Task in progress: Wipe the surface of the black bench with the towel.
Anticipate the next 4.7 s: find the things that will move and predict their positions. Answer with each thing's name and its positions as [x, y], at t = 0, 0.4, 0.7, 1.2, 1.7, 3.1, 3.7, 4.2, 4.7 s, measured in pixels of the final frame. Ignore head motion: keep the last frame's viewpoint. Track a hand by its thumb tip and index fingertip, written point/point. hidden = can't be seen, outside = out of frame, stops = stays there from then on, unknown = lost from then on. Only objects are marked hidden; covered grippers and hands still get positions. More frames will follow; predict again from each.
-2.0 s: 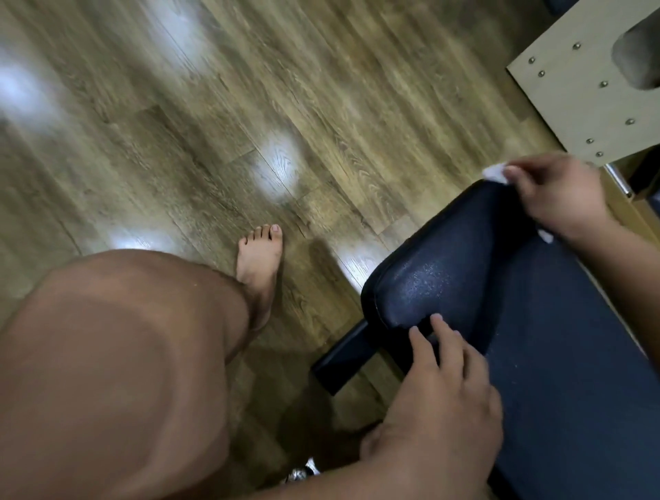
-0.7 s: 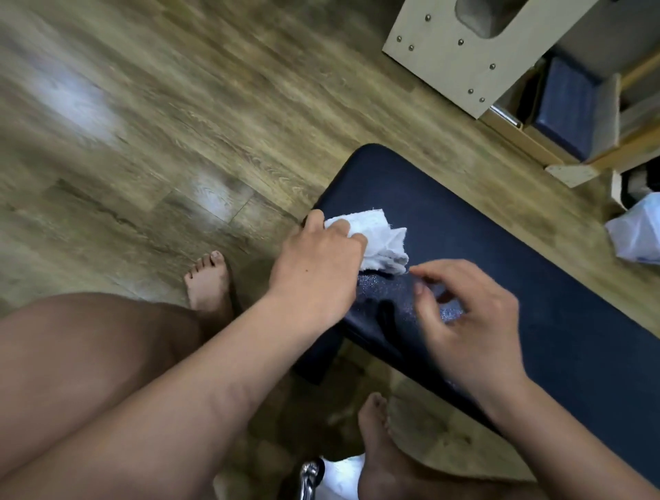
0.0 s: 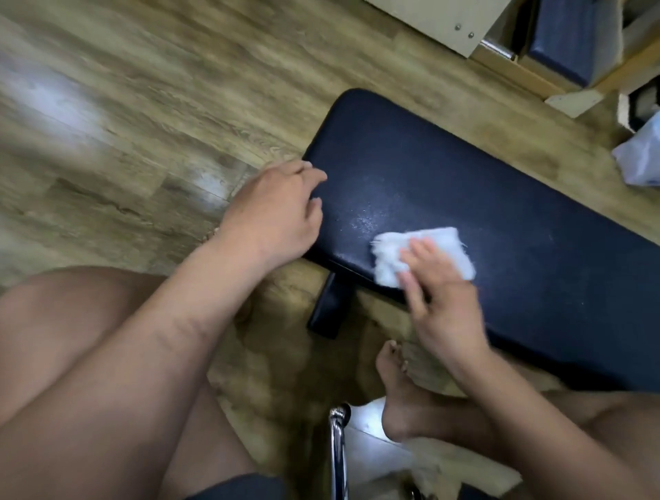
small white towel: [421, 255] [416, 277] [443, 299] [530, 332] [365, 214] [335, 150] [378, 187] [403, 268] [468, 231]
left hand: [314, 194]/[318, 169] [370, 217]/[372, 182] [362, 232]/[363, 199] [400, 262]/[389, 205] [376, 219]/[361, 183] [319, 201]/[308, 180] [346, 216]/[338, 186] [402, 213]/[395, 173] [452, 263]/[454, 187]
right hand: [401, 271]/[400, 254] [412, 312]/[399, 286] [428, 320]/[409, 291] [533, 366]/[520, 324] [352, 268]/[338, 230] [349, 138]/[348, 134] [387, 189]/[382, 177] [409, 292]/[389, 267] [457, 263]/[448, 243]

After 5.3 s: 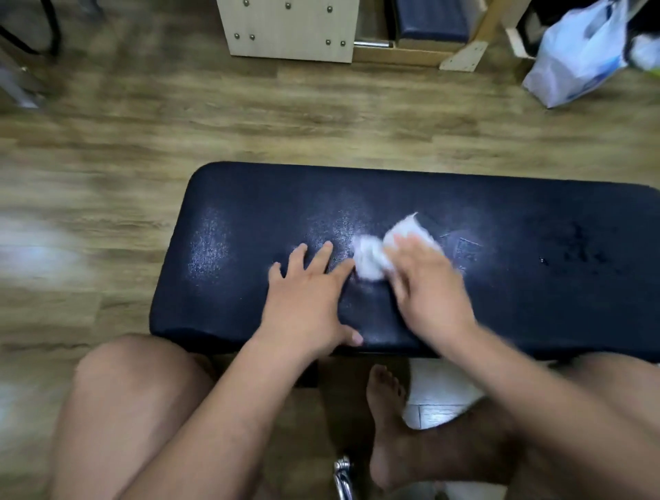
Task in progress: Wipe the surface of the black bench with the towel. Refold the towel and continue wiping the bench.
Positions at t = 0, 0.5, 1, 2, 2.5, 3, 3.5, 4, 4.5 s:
small white towel: [390, 247] [415, 165] [426, 153] [267, 326] [154, 450] [203, 291] [360, 278] [513, 449] [651, 479]
left hand: [364, 328]/[351, 247] [316, 310]/[302, 268] [275, 291]/[260, 264] [207, 315]/[207, 279] [126, 274]/[137, 236] [192, 264]/[177, 230] [254, 284]/[242, 250] [501, 390]/[488, 397] outside/[627, 490]
right hand: [395, 291]/[383, 276] [419, 178]/[423, 181] [400, 177]/[402, 178] unknown

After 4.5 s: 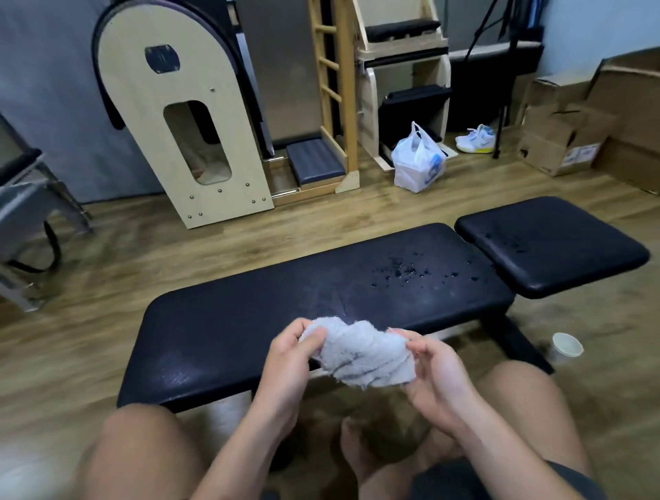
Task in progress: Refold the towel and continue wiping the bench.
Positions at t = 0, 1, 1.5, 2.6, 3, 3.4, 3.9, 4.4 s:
small white towel: [359, 354] [343, 370] [363, 320] [317, 259] [350, 320] [335, 247] [366, 312] [366, 295]
left hand: [328, 332]/[321, 351] [324, 358]/[316, 373] [310, 315]/[301, 302] [309, 315]/[299, 301] [308, 316]/[299, 302] [307, 316]/[299, 301] [308, 315]/[297, 301] [339, 316]/[325, 305]
right hand: [406, 341]/[383, 336] [353, 351]/[358, 341] [336, 345]/[347, 331] [310, 276]/[307, 260] [340, 345]/[336, 327] [324, 254]/[324, 247] [356, 331]/[350, 309] [359, 323]/[354, 299]

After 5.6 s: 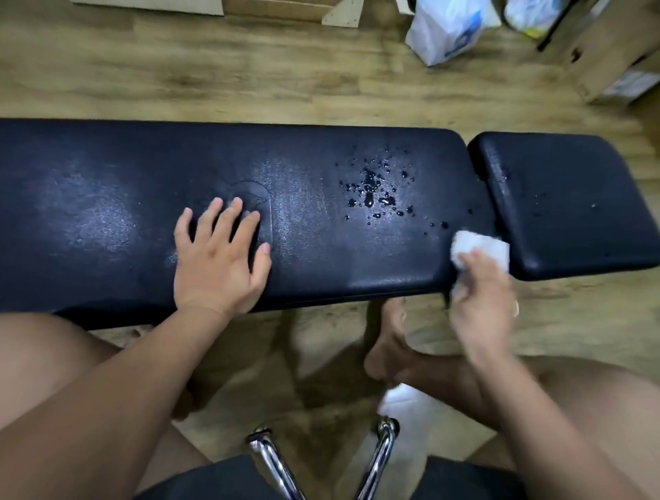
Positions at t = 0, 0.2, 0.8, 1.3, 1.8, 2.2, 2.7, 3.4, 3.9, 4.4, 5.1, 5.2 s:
small white towel: [481, 254] [316, 275] [343, 278] [421, 279] [338, 287] [339, 284] [481, 272] [470, 218] [484, 227] [481, 225] [494, 199] [488, 191]
right hand: [468, 282]/[460, 262] [312, 323]/[299, 289] [317, 315]/[323, 287] [417, 293]/[420, 269] [347, 305]/[354, 268] [337, 307]/[352, 266] [480, 287]/[494, 272] [471, 214]/[480, 219] [496, 222]/[498, 237] [483, 242]/[487, 238] [489, 217]/[489, 224] [491, 211]/[486, 215]

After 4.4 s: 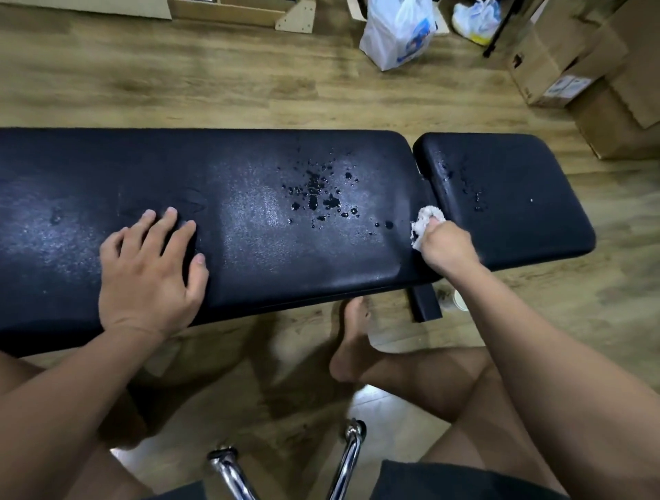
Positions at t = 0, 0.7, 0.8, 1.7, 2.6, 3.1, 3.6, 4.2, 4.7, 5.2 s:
small white towel: [426, 224] [434, 198] [428, 191] [395, 176] [387, 174] [368, 247] [425, 219] [420, 214] [355, 204] [217, 224]
right hand: [429, 240]/[433, 236] [430, 216]/[430, 222] [432, 210]/[428, 214] [417, 210]/[393, 191] [396, 204]/[379, 186] [335, 281]/[326, 250] [432, 246]/[421, 228] [432, 242]/[424, 226] [378, 234]/[366, 218] [225, 261]/[205, 245]

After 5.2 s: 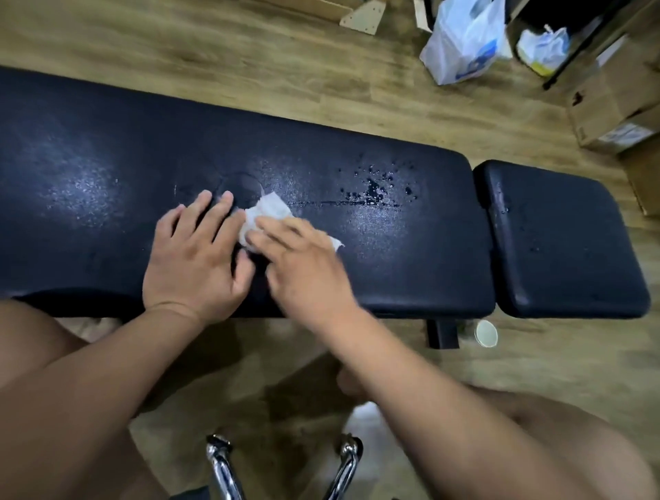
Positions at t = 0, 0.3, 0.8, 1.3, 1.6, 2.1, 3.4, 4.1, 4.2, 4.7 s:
small white towel: [273, 218] [465, 220] [370, 210] [260, 194] [461, 200] [365, 181] [334, 134] [491, 277] [467, 277] [212, 213]
left hand: [241, 246]/[232, 210] [241, 247]/[231, 205] [239, 249]/[223, 211] [240, 249]/[224, 210] [241, 250]/[226, 216] [240, 248]/[226, 219] [242, 248]/[228, 218] [243, 250]/[230, 225] [246, 250]/[234, 220] [157, 230]/[171, 202]
right hand: [275, 257]/[255, 235] [464, 246]/[451, 230] [379, 242]/[364, 216] [272, 230]/[258, 203] [458, 230]/[457, 208] [398, 223]/[376, 190] [351, 169]/[334, 144] [483, 308]/[474, 281] [448, 311]/[445, 284] [180, 257]/[176, 221]

